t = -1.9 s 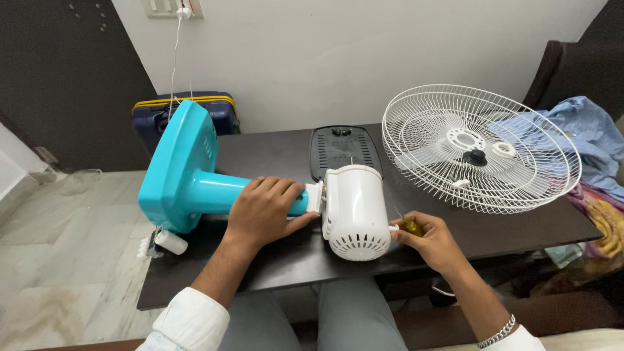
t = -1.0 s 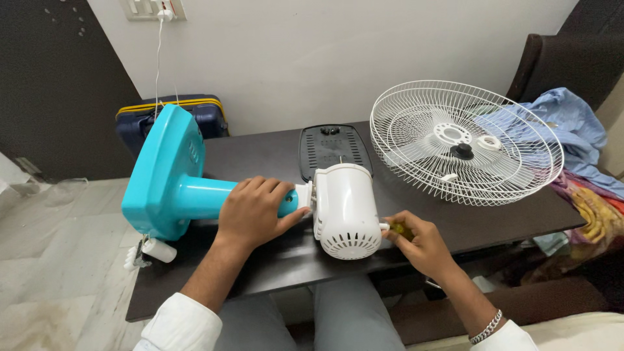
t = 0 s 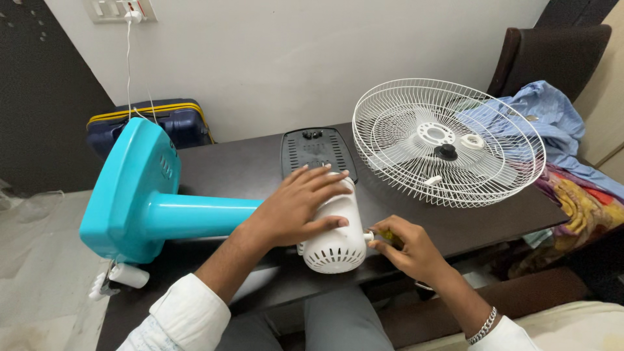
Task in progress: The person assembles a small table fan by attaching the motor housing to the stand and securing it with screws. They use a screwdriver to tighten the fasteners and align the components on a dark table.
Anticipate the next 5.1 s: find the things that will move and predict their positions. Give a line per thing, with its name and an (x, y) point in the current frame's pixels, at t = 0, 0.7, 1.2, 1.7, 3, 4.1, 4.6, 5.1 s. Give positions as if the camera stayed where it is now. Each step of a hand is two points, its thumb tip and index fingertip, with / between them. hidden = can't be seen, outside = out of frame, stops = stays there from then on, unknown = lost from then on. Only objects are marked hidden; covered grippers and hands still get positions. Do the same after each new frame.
left hand: (346, 222)/(348, 190) (346, 220)/(352, 197) (346, 221)/(352, 198) (350, 217)/(354, 197) (361, 203)/(353, 197) stops

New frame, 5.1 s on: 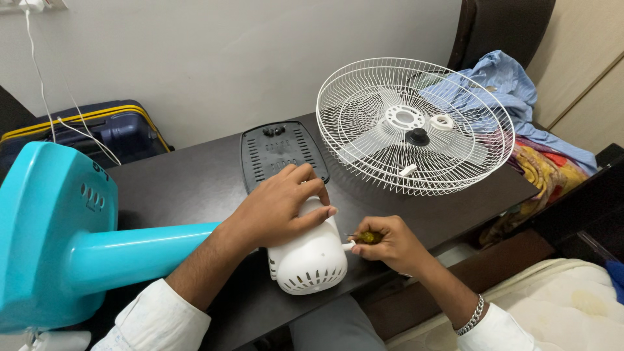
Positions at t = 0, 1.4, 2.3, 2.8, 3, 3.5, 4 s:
left hand: (333, 212)/(322, 205) (331, 211)/(322, 205) (330, 212)/(319, 205) (323, 209)/(317, 202) (304, 208)/(299, 185) (234, 258)/(228, 212) (227, 257)/(225, 218)

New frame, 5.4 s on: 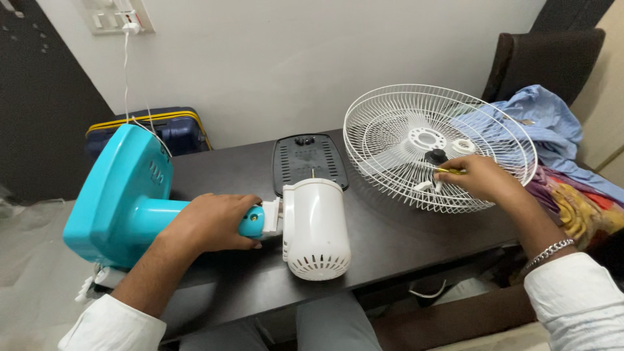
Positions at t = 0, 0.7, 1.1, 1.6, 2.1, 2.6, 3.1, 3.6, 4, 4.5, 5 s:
yellow-handled screwdriver: (449, 171) (373, 165) (298, 208) (276, 200) (251, 198) (253, 204) (253, 206) (257, 203) (252, 202) stops
left hand: (255, 249)/(257, 207) (261, 246)/(249, 210) (256, 236)/(256, 203) (258, 218)/(265, 191) (259, 213)/(259, 206) (261, 219)/(262, 213) (259, 214)/(260, 211) (269, 212)/(249, 202) (261, 214)/(261, 184) (269, 220)/(260, 182) (264, 218)/(259, 182)
right hand: (436, 179)/(441, 172) (372, 179)/(363, 156) (289, 218)/(290, 206) (256, 210)/(271, 196) (238, 206)/(263, 190) (258, 207)/(264, 201) (249, 217)/(263, 208) (250, 219)/(262, 199) (271, 204)/(249, 195) (247, 210)/(234, 188) (245, 219)/(233, 202)

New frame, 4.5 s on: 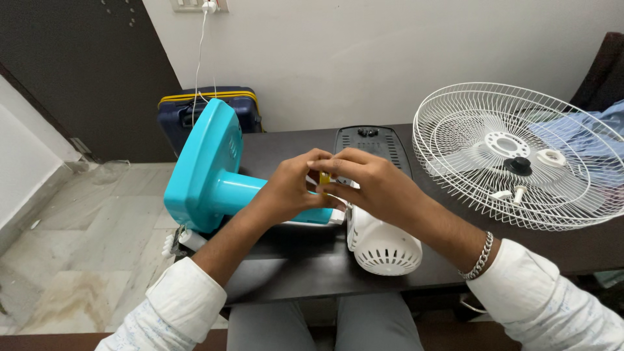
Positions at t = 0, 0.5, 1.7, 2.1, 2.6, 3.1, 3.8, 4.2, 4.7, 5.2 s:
yellow-handled screwdriver: (324, 179) (326, 179) (328, 185) (326, 185) (331, 188) (332, 194) (330, 183) stops
left hand: (340, 204)/(334, 164) (334, 201)/(333, 164) (339, 199)/(341, 169) (342, 202)/(337, 165) (333, 204)/(332, 186) (333, 202)/(327, 190) (334, 202)/(336, 180) (331, 201)/(334, 183) stops
right hand: (324, 191)/(314, 167) (321, 198)/(310, 180) (330, 194)/(315, 166) (325, 190)/(318, 172) (326, 201)/(318, 177) (332, 205)/(322, 184) (333, 193)/(322, 167) (328, 194)/(316, 167) (326, 195)/(312, 169) (330, 193)/(315, 159)

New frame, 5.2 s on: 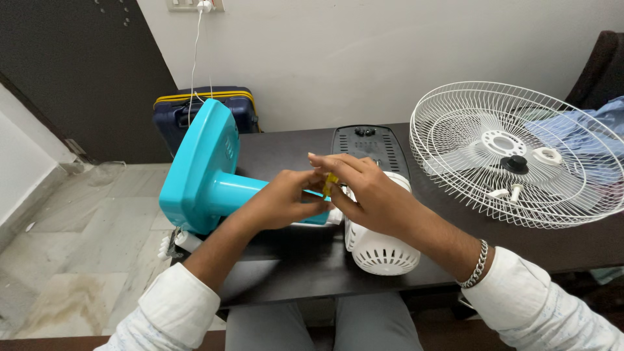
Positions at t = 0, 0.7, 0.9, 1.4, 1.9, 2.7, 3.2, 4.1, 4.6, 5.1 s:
right hand: (327, 194)/(311, 160) (323, 193)/(319, 171) (327, 195)/(318, 163) (328, 197)/(318, 169) (322, 203)/(318, 167) (321, 197)/(312, 163) (328, 185)/(323, 149) (330, 186)/(324, 164) (330, 197)/(311, 171) (325, 201)/(318, 178)

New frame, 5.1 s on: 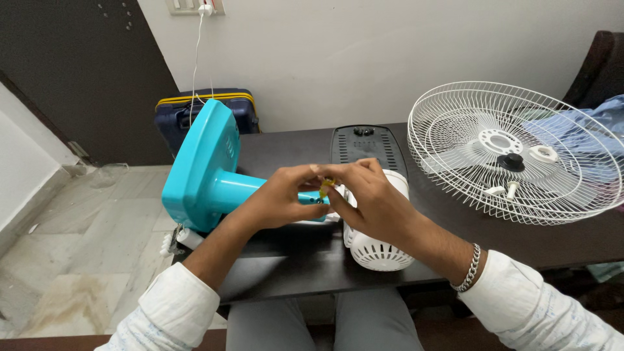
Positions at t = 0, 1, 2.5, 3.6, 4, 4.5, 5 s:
yellow-handled screwdriver: (326, 186) (321, 192) (331, 187) (332, 176) (330, 175) (330, 177) (352, 150)
left hand: (330, 207)/(333, 181) (331, 205)/(320, 186) (316, 211)/(324, 209) (314, 212)/(323, 209) (313, 213)/(324, 210) (314, 212)/(326, 210) (313, 217)/(322, 223)
right hand: (324, 198)/(318, 175) (316, 210)/(315, 182) (327, 197)/(324, 183) (322, 186)/(328, 173) (323, 183)/(328, 160) (322, 185)/(314, 150) (347, 157)/(338, 145)

